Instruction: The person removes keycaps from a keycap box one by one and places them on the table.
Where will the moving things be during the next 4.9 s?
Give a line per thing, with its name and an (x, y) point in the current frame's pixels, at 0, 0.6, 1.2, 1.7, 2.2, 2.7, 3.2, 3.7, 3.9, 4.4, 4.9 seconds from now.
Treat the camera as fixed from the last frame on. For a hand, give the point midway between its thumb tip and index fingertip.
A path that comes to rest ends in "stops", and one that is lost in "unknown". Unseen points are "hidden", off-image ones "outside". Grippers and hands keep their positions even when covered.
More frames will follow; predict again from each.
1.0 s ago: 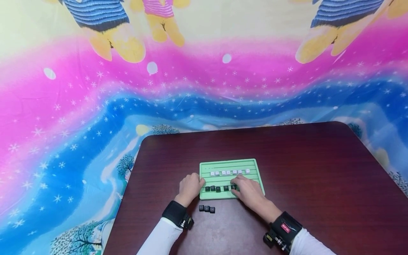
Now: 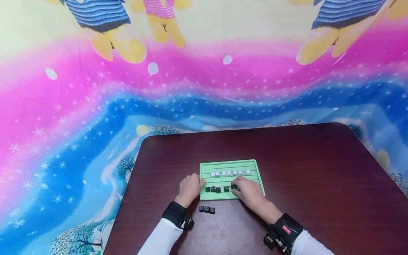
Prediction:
black keycap: (234, 187) (233, 188) (231, 191) (228, 196) (222, 202) (220, 207) (218, 209) stops
right hand: (234, 189) (232, 190) (230, 193) (227, 199) (223, 205) (220, 208) (219, 211) (218, 211) (218, 211) (218, 210) (220, 204)

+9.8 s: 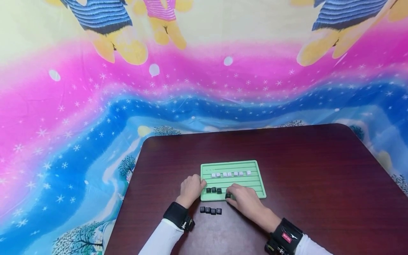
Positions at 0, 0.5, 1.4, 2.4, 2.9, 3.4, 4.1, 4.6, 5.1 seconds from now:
black keycap: (228, 196) (228, 199) (225, 209) (224, 212) stops
right hand: (228, 198) (227, 200) (226, 211) (225, 215) (224, 210) (222, 202) (223, 196) (222, 192) (220, 191)

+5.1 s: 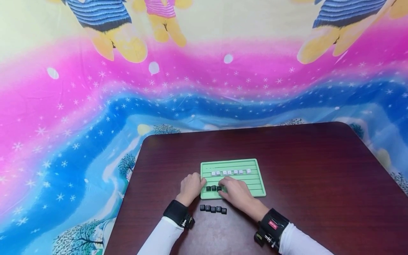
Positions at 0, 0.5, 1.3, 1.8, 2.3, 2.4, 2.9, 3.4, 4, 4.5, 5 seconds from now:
black keycap: (219, 188) (219, 189) (219, 189) (221, 188) (223, 189) (224, 189) (226, 192) (228, 193) (230, 194) (231, 200) (231, 205)
right hand: (220, 190) (220, 190) (220, 191) (221, 190) (224, 192) (224, 192) (227, 193) (228, 194) (231, 197) (232, 201) (232, 206)

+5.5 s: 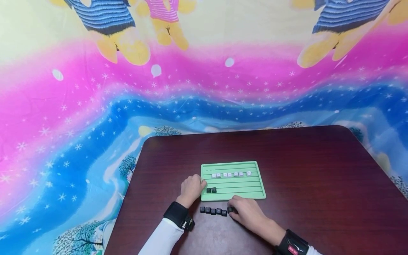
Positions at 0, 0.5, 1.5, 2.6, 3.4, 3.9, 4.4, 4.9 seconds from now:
right hand: (232, 212) (231, 213) (228, 204) (221, 195) (217, 189) (215, 189) stops

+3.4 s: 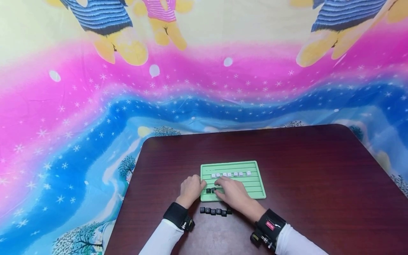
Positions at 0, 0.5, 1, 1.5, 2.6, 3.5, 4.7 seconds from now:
black keycap: (214, 191) (214, 191) (214, 190) (214, 190) (216, 189) (223, 191) (232, 195)
right hand: (217, 189) (214, 190) (214, 190) (214, 191) (217, 191) (223, 193) (232, 198)

